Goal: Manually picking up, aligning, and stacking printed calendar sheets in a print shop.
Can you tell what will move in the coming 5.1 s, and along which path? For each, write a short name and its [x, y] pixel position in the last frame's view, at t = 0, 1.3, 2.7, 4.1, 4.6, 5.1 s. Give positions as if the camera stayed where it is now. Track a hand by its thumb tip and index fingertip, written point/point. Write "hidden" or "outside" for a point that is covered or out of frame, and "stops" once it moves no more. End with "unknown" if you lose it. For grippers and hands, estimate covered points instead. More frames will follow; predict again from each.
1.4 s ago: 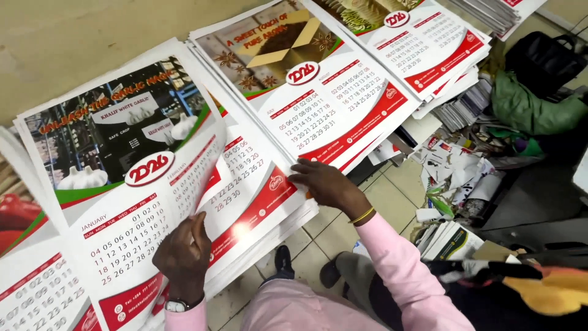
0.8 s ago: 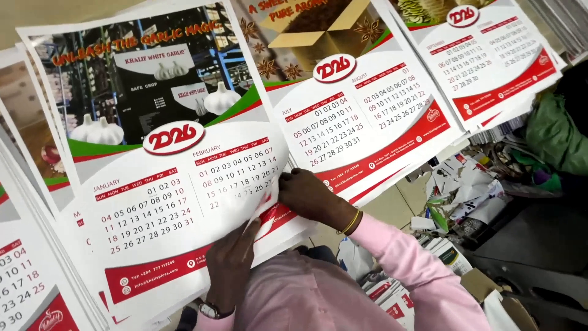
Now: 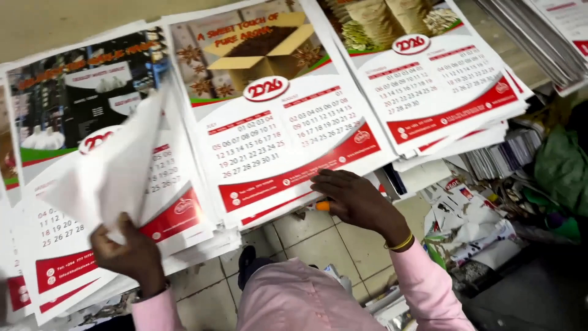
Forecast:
set of 2026 calendar sheets with garlic cover: [101, 160] [298, 74] [546, 35] [557, 25] outside outside
left hand: [119, 215]/[112, 227] [369, 131]/[364, 122] [548, 71]/[554, 73] [545, 99]/[546, 98] outside outside
right hand: [322, 208]/[312, 188] [381, 126]/[380, 128] [577, 92]/[563, 77] outside outside outside

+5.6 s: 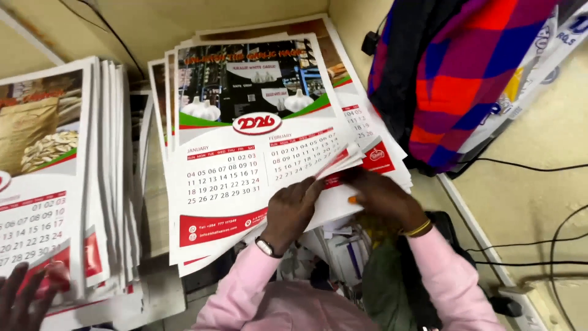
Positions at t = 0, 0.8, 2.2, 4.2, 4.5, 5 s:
set of 2026 calendar sheets with garlic cover: [256, 138] [326, 100] [260, 108] hidden outside outside
left hand: [312, 186]/[321, 183] [371, 169]/[369, 159] [207, 101]/[196, 95] outside outside outside
right hand: [346, 199]/[336, 177] [380, 149]/[392, 152] [350, 178]/[341, 166] unknown

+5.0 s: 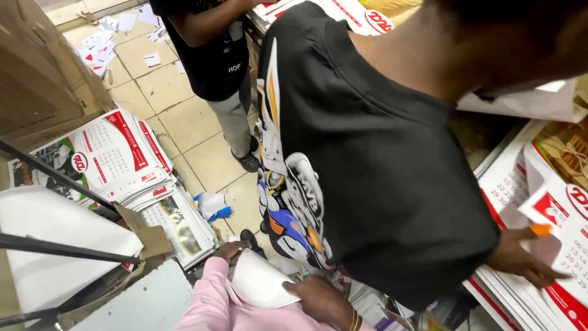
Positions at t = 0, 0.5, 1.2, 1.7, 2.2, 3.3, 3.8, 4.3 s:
set of 2026 calendar sheets with garlic cover: [262, 281] [130, 136] [46, 48] outside outside [10, 85] [26, 76] [26, 76]
left hand: [248, 243]/[246, 246] [187, 189]/[187, 181] [171, 196]/[169, 197] [156, 161]/[158, 160] [142, 174]/[146, 185] [143, 160]/[150, 164] [110, 117]/[116, 120] outside
right hand: [306, 293]/[284, 289] [231, 217]/[213, 203] [196, 120]/[183, 110] [169, 59]/[160, 57] [105, 23]/[110, 28] [106, 118]/[118, 121] [169, 68]/[169, 69] outside

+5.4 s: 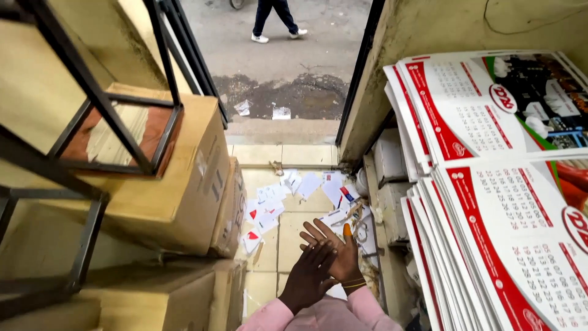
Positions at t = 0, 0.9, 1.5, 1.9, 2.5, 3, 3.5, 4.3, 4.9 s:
set of 2026 calendar sheets with garlic cover: hidden hidden [520, 19] [551, 4] outside outside outside outside outside
left hand: [337, 279]/[335, 250] [398, 140]/[402, 130] [443, 109]/[453, 106] [467, 96]/[468, 95] [568, 165]/[562, 165] [546, 261]/[563, 276] [561, 280]/[564, 289] [557, 305]/[556, 299] outside
right hand: [346, 225]/[314, 220] [453, 145]/[465, 126] [465, 123]/[482, 109] [499, 199]/[517, 199] [551, 323]/[576, 303] outside [584, 324]/outside outside outside

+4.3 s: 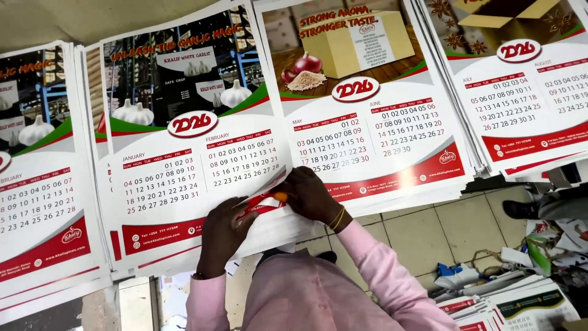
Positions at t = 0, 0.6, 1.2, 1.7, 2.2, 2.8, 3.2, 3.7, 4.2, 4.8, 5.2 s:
set of 2026 calendar sheets with garlic cover: [194, 136] [227, 169] [413, 125] [412, 90] [441, 85] outside outside outside outside outside outside
left hand: [256, 213]/[251, 204] [244, 220]/[239, 201] [431, 153]/[442, 151] [438, 159]/[468, 147] [464, 163]/[473, 153] outside outside outside outside outside outside
right hand: [276, 197]/[275, 192] [398, 227]/[388, 217] [516, 191]/[504, 177] [480, 155]/[470, 152] [518, 148]/[506, 128] outside outside outside outside outside outside

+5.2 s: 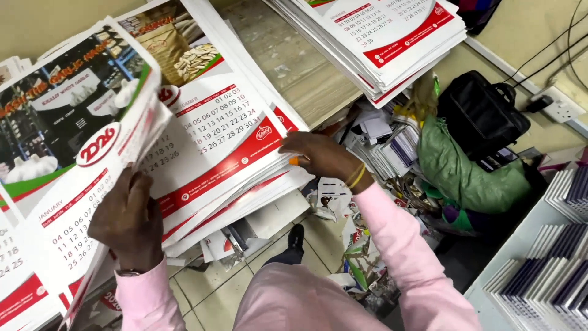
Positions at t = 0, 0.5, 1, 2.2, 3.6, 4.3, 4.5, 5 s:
set of 2026 calendar sheets with garlic cover: [96, 161] [170, 87] [201, 73] outside outside outside outside outside
left hand: [131, 171]/[146, 183] [226, 148]/[234, 144] [263, 141]/[266, 139] [440, 2]/outside outside outside outside outside
right hand: [298, 164]/[279, 153] [275, 121]/[269, 125] [313, 120]/[295, 102] [480, 26]/[464, 22] outside/[458, 8] outside outside [457, 9]/[455, 2]

